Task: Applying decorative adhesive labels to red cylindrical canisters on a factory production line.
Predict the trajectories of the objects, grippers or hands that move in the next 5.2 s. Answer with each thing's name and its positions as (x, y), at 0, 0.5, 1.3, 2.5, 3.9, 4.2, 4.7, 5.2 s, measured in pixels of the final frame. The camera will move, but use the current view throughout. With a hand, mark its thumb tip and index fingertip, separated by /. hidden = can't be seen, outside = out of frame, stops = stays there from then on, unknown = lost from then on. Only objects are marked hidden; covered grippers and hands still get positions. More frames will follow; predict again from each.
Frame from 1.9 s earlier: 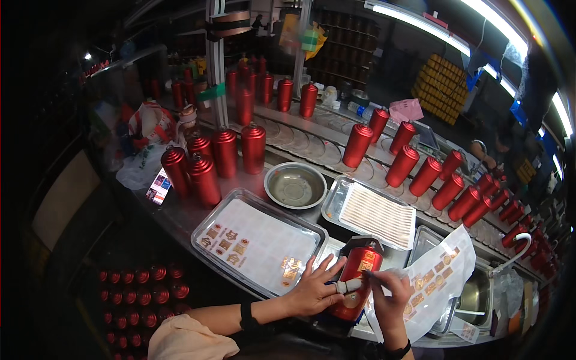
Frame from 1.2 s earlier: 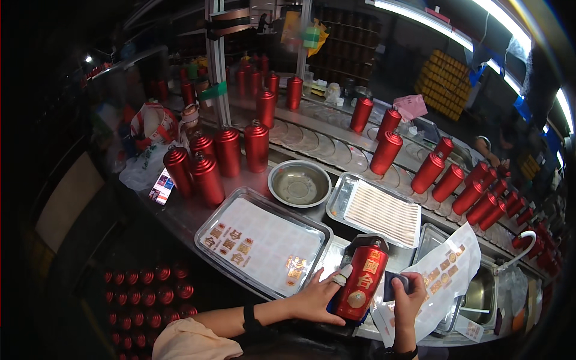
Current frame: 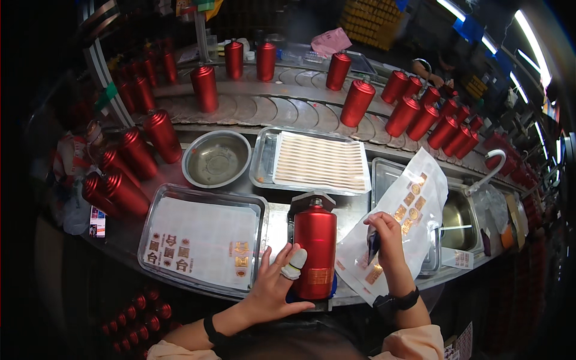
dark blue scraper card: (373, 245) (366, 214) (365, 212) (363, 318) (342, 327) (350, 323) (355, 319) (356, 322)
thin gold decal strip: hidden hidden (345, 185) (357, 285) (308, 303) (314, 300) (315, 293) (319, 294)
left hand: (311, 300)/(304, 256) (289, 280)/(269, 233) (276, 221)/(274, 196) (337, 301)/(346, 291) (287, 301)/(283, 274) (294, 299)/(288, 271) (291, 291)/(284, 263) (299, 291)/(279, 251)
right hand: (370, 218)/(367, 222) (357, 189)/(363, 197) (361, 182)/(362, 186) (360, 291)/(354, 279) (323, 305)/(324, 304) (334, 301)/(336, 300) (339, 294)/(340, 294) (340, 296)/(342, 297)

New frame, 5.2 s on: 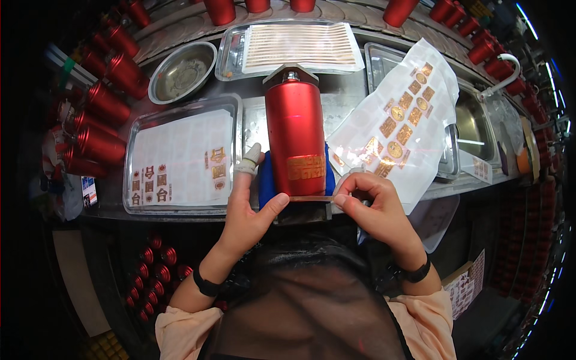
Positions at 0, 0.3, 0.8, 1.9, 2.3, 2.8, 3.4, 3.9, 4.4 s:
dark blue scraper card: (362, 235) (363, 237) (360, 243) (360, 229) (358, 226) (353, 224) (362, 235) (354, 223) (356, 222)
thin gold decal strip: (311, 198) (312, 199) (310, 201) (313, 197) (315, 196) (327, 193) (312, 199) (317, 195) (321, 195)
left hand: (286, 196)/(256, 149) (289, 195)/(260, 148) (286, 196)/(260, 148) (273, 213)/(282, 199) (279, 215)/(289, 201) (312, 202)/(307, 203) (281, 203)/(280, 200) (303, 200)/(293, 197) (298, 203)/(295, 202)

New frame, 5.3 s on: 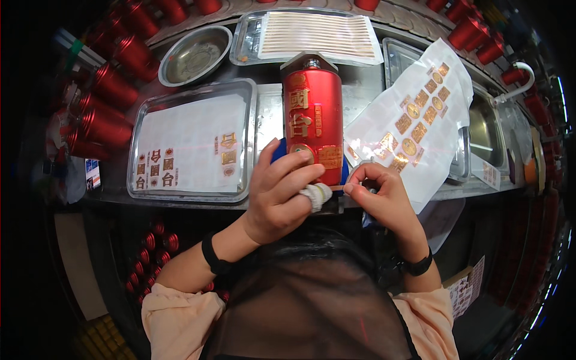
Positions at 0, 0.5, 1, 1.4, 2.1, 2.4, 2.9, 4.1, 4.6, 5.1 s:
dark blue scraper card: (367, 220) (367, 230) (357, 222) (361, 222) (358, 225) (362, 221) (357, 235) (347, 227) (348, 225) (350, 232)
thin gold decal strip: (337, 188) (326, 191) (325, 189) (329, 188) (318, 190) (317, 190) (315, 191) (315, 189) (312, 190) (318, 190)
left hand: (314, 193)/(309, 193) (302, 193)/(301, 185) (313, 194)/(308, 189) (310, 193)/(309, 190) (301, 191)/(295, 182) (323, 195)/(320, 192) (292, 189)/(290, 183) (298, 191)/(291, 181) (300, 190)/(297, 178) (302, 193)/(296, 186)
right hand: (348, 188)/(352, 190) (348, 193)/(352, 194) (338, 190)/(343, 190) (342, 188)/(345, 190) (340, 189)/(344, 191) (341, 188)/(345, 189) (339, 198)/(341, 197) (336, 189)/(341, 185) (325, 189)/(341, 191) (334, 194)/(340, 195)

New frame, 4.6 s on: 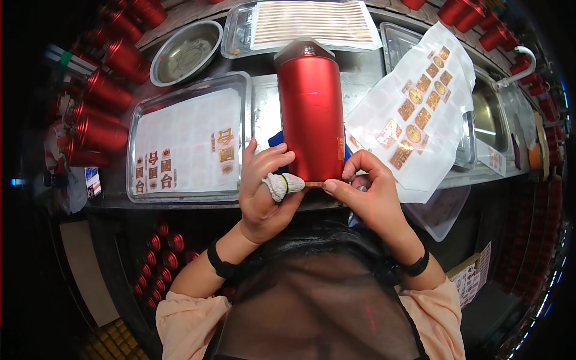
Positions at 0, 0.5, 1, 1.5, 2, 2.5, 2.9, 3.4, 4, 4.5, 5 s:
dark blue scraper card: (354, 220) (356, 227) (358, 222) (365, 216) (353, 228) (345, 223) (355, 223) (367, 222) hidden hidden hidden
thin gold decal strip: (314, 184) (321, 184) (323, 183) (318, 184) (313, 185) (313, 185) (318, 184) (324, 183) (332, 181) (327, 182) (322, 183)
left hand: (302, 185)/(297, 173) (304, 188)/(297, 181) (303, 187)/(300, 188) (326, 187)/(328, 183) (310, 190)/(290, 156) (300, 193)/(302, 183) (306, 190)/(314, 182) (324, 194)/(333, 174) (329, 177)/(332, 144) (312, 184)/(312, 141) (320, 186)/(315, 133)
right hand: (328, 183)/(345, 184) (337, 187)/(344, 189) (338, 182)/(344, 185) (344, 178)/(348, 180) (334, 188)/(344, 178) (325, 184)/(346, 171) unknown

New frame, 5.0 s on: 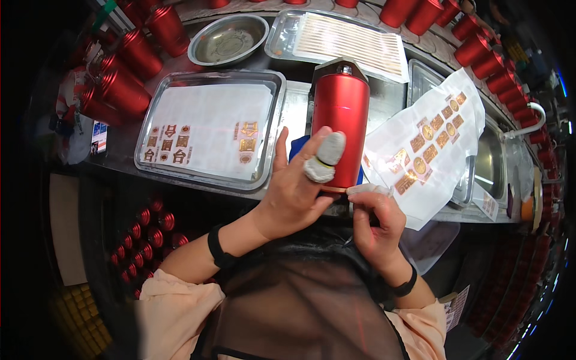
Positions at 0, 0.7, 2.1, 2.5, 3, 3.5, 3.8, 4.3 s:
red cylindrical canister: (339, 129) (336, 131) (322, 133) (318, 133) (322, 133) (323, 134) (320, 136) (335, 133)
dark blue scraper card: hidden (379, 228) (476, 216) (483, 213) (479, 209) (474, 189) (479, 187) (449, 201)
thin gold decal strip: (334, 190) (327, 192) (314, 193) (311, 194) (315, 193) (319, 195) (318, 197) (329, 192)
small gold character decal: hidden (506, 202) (482, 199) (484, 198) (485, 195) (473, 171) (477, 165) (433, 146)
left hand: (329, 193)/(340, 143) (326, 197)/(322, 140) (310, 196)/(292, 136) (311, 197)/(288, 137) (315, 194)/(292, 134) (311, 196)/(297, 136) (307, 197)/(296, 139) (332, 193)/(307, 117)
right hand: (355, 208)/(350, 199) (382, 189)/(381, 182) (484, 199)/(487, 190) (480, 197)/(484, 196) (487, 190)/(488, 190) (473, 178)/(476, 177) (481, 168)/(483, 169) (440, 161)/(443, 156)

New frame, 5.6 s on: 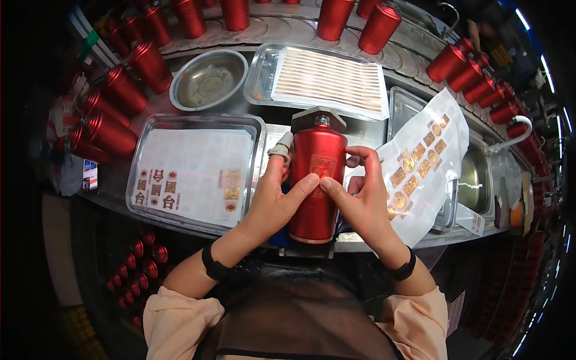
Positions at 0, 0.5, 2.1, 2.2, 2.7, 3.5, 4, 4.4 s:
left hand: (315, 177)/(297, 140) (311, 179)/(292, 139) (308, 155)/(295, 132) (307, 155)/(295, 133) (314, 172)/(297, 141) (314, 166)/(299, 140) (311, 166)/(296, 140) unknown
right hand: (324, 183)/(350, 151) (325, 176)/(349, 151) (333, 158)/(351, 148) (334, 158)/(351, 148) (323, 180)/(350, 152) (329, 166)/(351, 150) (332, 169)/(352, 150) (327, 173)/(352, 151)

